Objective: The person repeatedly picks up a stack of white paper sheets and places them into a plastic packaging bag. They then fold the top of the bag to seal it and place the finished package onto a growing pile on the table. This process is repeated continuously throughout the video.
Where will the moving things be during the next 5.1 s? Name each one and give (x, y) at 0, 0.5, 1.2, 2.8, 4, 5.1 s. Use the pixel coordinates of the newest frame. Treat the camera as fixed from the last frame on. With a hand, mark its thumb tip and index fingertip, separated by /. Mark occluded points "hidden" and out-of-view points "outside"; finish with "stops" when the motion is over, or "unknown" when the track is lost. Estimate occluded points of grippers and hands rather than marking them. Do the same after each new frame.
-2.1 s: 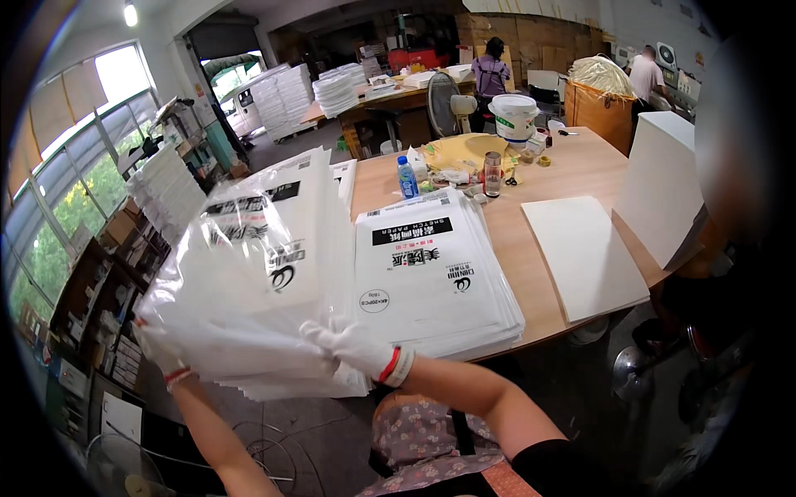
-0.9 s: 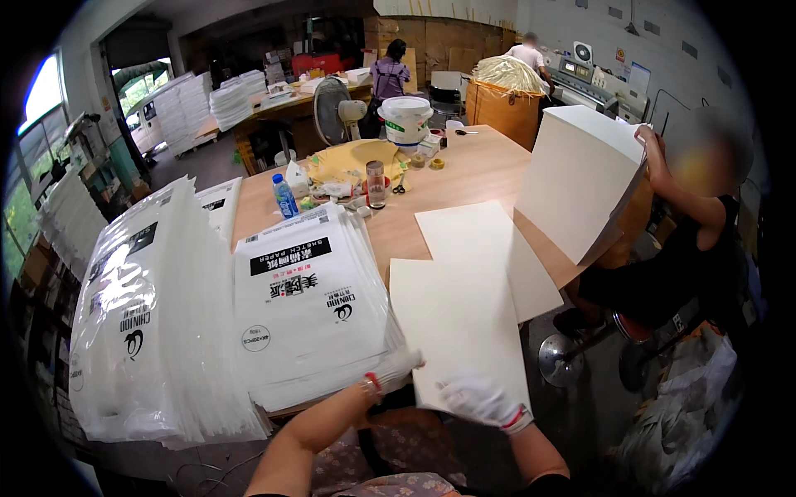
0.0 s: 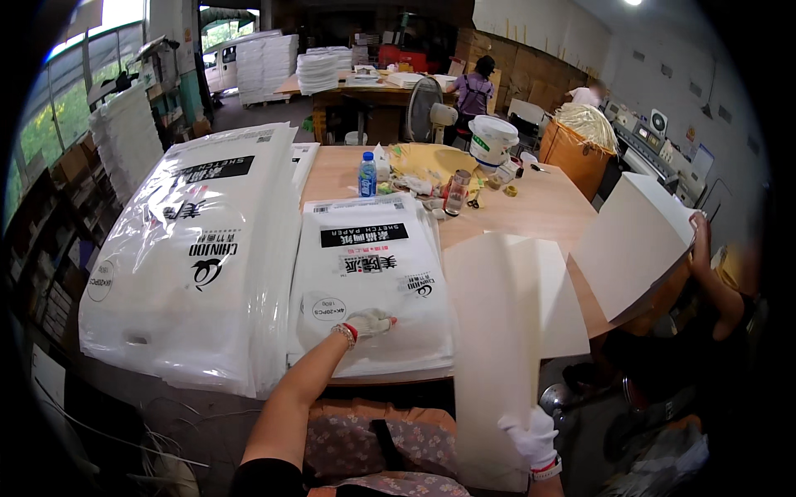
stack of white paper sheets: (498, 348) (426, 348) (413, 381) hidden hidden hidden
printed plastic packaging bag: (371, 280) (386, 267) (406, 330) (183, 230) stops
stack of white paper sheets: (560, 298) (560, 298) (560, 298) (560, 298) (510, 377) (448, 366)
printed plastic packaging bag: hidden (320, 273) (320, 273) (320, 273) (320, 273) (394, 272)
left hand: (387, 321)/(385, 325) (448, 319)/(455, 307) (320, 404)/(321, 402) (176, 396)/(164, 390) (471, 434)/(476, 404) (456, 318)/(468, 304)
right hand: (502, 421)/(503, 411) (462, 395)/(478, 390) (476, 415)/(482, 395) (406, 353)/(404, 339) (507, 409)/(500, 401) (465, 386)/(478, 377)

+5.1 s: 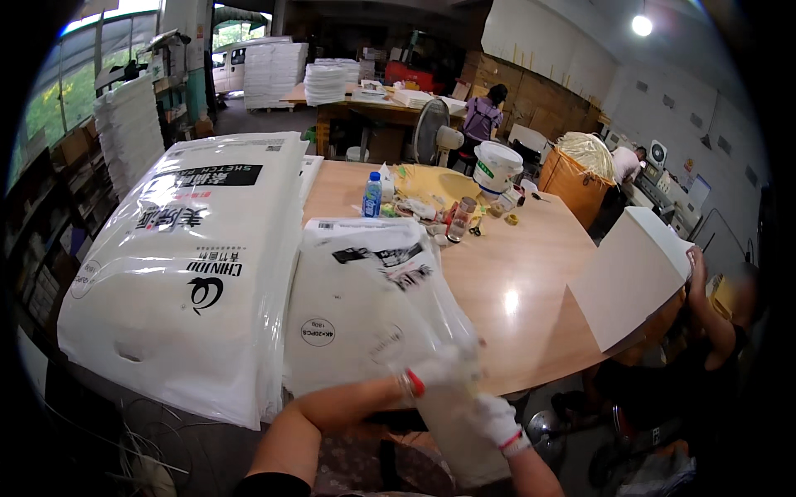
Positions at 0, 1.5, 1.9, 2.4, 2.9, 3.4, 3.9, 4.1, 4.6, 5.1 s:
printed plastic packaging bag: (404, 304) (412, 386) (190, 210) (179, 241) stops
stack of white paper sheets: hidden hidden hidden hidden (535, 331) (536, 323) (493, 394) (487, 405) (499, 385) (435, 412)
printed plastic packaging bag: (323, 311) (323, 311) (323, 311) (323, 311) (323, 311) (323, 311) (323, 311) (323, 311) (374, 303) (400, 300)
left hand: (461, 350)/(472, 337) (367, 467)/(371, 465) (32, 291)/(32, 273) (170, 403)/(172, 402) (280, 442)/(280, 444) (350, 444)/(350, 443) (451, 410)/(455, 397) (452, 459)/(462, 423) (380, 335)/(377, 335) (472, 397)/(476, 371)
right hand: (463, 416)/(476, 407) (444, 457)/(434, 449) (318, 350)/(290, 336) (365, 435)/(357, 418) (515, 421)/(538, 391) (522, 384)/(523, 377) (521, 426)/(515, 424) (483, 427)/(482, 420) (498, 452)/(499, 445) (476, 389)/(489, 374)

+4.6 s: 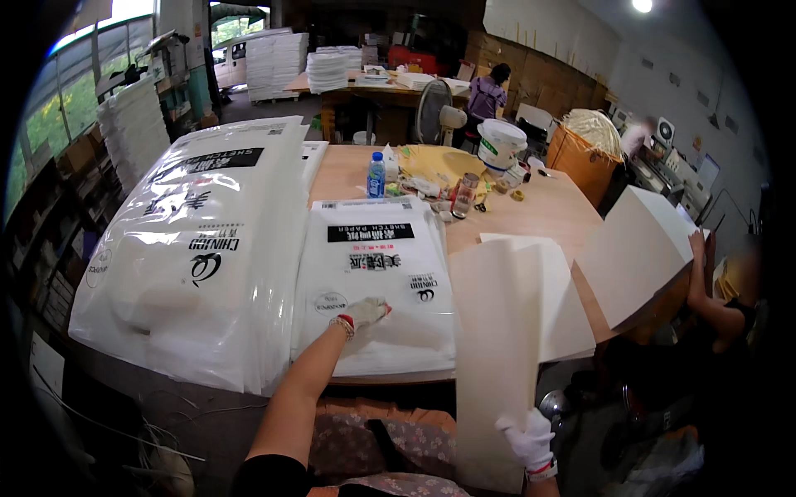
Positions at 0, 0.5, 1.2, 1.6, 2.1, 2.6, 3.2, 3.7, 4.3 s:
stack of white paper sheets: (500, 354) (439, 384) (393, 387) hidden hidden hidden hidden hidden hidden
printed plastic packaging bag: (376, 276) (403, 273) (392, 384) (399, 367) (201, 189) (183, 221) stops
stack of white paper sheets: (560, 296) (560, 296) (560, 296) (560, 296) (560, 296) (560, 296) (548, 286) (515, 375) (514, 361)
left hand: (385, 309)/(382, 309) (474, 367)/(478, 341) (321, 452)/(325, 440) (347, 431)/(347, 434) (60, 272)/(61, 257) (195, 416)/(192, 414) (401, 404)/(403, 400) (456, 396)/(460, 384) (377, 327)/(369, 324)
right hand: (501, 423)/(502, 416) (480, 360)/(492, 344) (467, 456)/(470, 438) (502, 429)/(502, 420) (314, 317)/(290, 321) (456, 354)/(463, 338) (532, 339)/(536, 338) (530, 403)/(515, 402) (509, 418)/(512, 408)

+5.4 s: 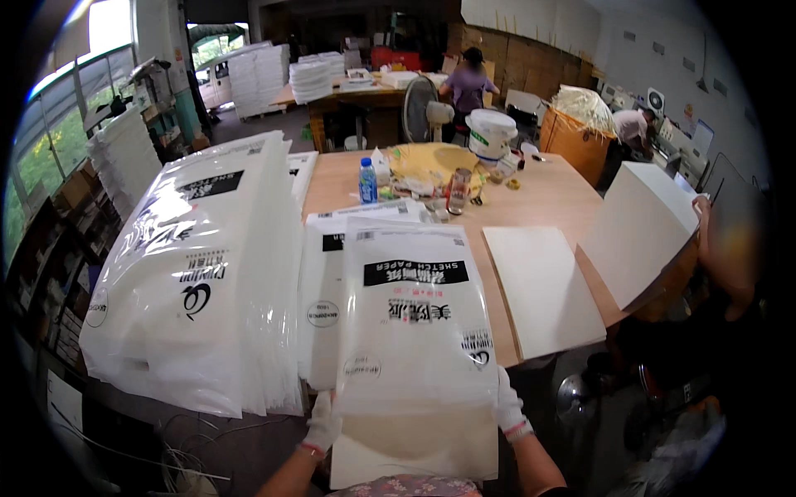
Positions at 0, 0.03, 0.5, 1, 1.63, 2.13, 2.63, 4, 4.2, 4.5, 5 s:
printed plastic packaging bag: (417, 317) (414, 330) (407, 376) (281, 300) (176, 253) stops
stack of white paper sheets: (542, 288) (542, 288) (542, 288) (542, 288) (542, 288) (547, 282) (510, 371) (428, 359) (469, 382) (411, 350) (407, 394)
printed plastic packaging bag: (326, 280) (326, 280) (326, 280) (326, 280) (326, 280) (326, 280) (326, 280) (369, 269) (403, 289) (400, 300) (404, 343)
left hand: (334, 407)/(335, 397) (334, 421)/(336, 410) (328, 473)/(328, 468) (176, 448)/(180, 417) (209, 432)/(208, 430) (352, 428)/(350, 422) (465, 379)/(469, 371) (414, 253)/(414, 253) (502, 373)/(505, 336) (429, 394)/(441, 371) (326, 429)/(324, 424)
right hand: (486, 397)/(501, 370) (485, 412)/(500, 385) (497, 463)/(499, 448) (409, 374)/(399, 356) (454, 362)/(462, 346) (541, 334)/(544, 333) (546, 387)/(535, 381) (481, 409)/(492, 402) (491, 356)/(485, 352) (468, 390)/(475, 382) (483, 412)/(483, 402)

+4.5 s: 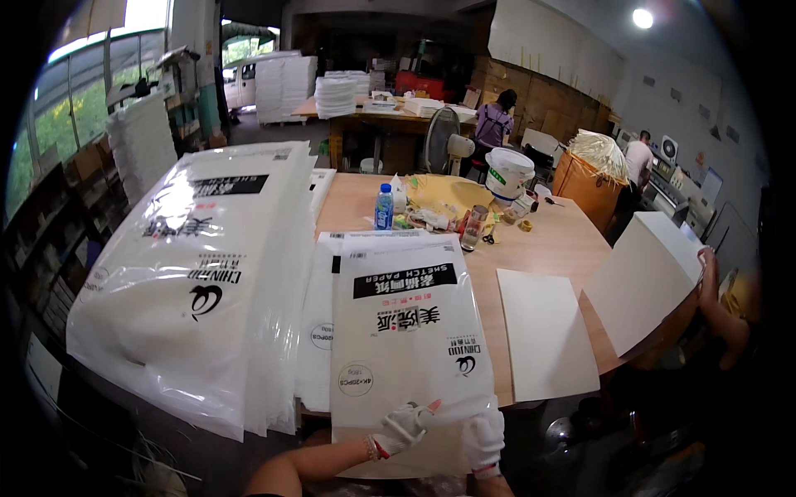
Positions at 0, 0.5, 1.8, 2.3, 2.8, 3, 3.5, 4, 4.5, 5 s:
stack of white paper sheets: (413, 379) (404, 423) hidden hidden hidden hidden hidden hidden hidden hidden
printed plastic packaging bag: (408, 329) (406, 372) (177, 245) stops
stack of white paper sheets: (547, 333) (547, 333) (547, 333) (550, 334) (525, 382) (511, 408) (520, 415) (446, 405) (414, 379) (408, 402)
printed plastic packaging bag: (317, 311) (317, 311) (317, 311) (317, 311) (317, 311) (317, 311) (389, 315) (381, 305) (412, 320) (417, 356)
left hand: (424, 424)/(439, 402) (315, 447)/(313, 442) (63, 295)/(68, 284) (284, 457)/(289, 457) (495, 397)/(496, 395) (477, 431)/(483, 418) (384, 363)/(372, 352) (440, 318)/(441, 309) (375, 389)/(376, 378) (329, 423)/(324, 422)
right hand: (464, 423)/(472, 416) (476, 446)/(476, 436) (234, 378)/(226, 373) (519, 399)/(525, 390) (503, 437)/(501, 432) (537, 446)/(529, 444) (516, 449)/(519, 440) (479, 452)/(494, 445) (492, 394)/(497, 387) (471, 431)/(487, 405)

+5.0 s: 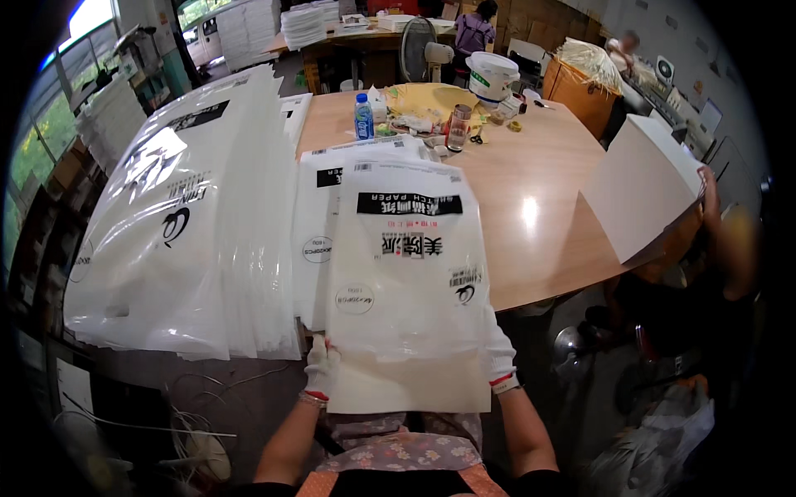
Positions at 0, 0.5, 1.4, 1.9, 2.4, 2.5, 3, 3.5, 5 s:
stack of white paper sheets: (408, 311) (414, 332) hidden hidden hidden hidden hidden hidden hidden
printed plastic packaging bag: (408, 258) (414, 279) (382, 271) (153, 193) stops
stack of white paper sheets: hidden hidden hidden hidden hidden hidden (572, 262) (544, 229) (526, 295)
printed plastic packaging bag: (317, 224) (317, 224) (317, 224) (317, 224) (317, 224) (317, 224) (317, 224) (317, 224) (370, 220)
left hand: (334, 345)/(330, 344) (328, 364)/(327, 357) (299, 441)/(297, 411) (58, 292)/(62, 275) (312, 377)/(314, 379) (323, 372)/(325, 374) (335, 375)/(338, 375) (336, 378)/(340, 378) (371, 270)/(364, 264)
right hand: (477, 339)/(490, 310) (491, 379)/(510, 341) (451, 353)/(442, 338) (206, 301)/(205, 302) (522, 359)/(526, 351) (535, 363)/(541, 356) (559, 355)/(586, 323) (521, 312)/(534, 282) (529, 355)/(531, 345)

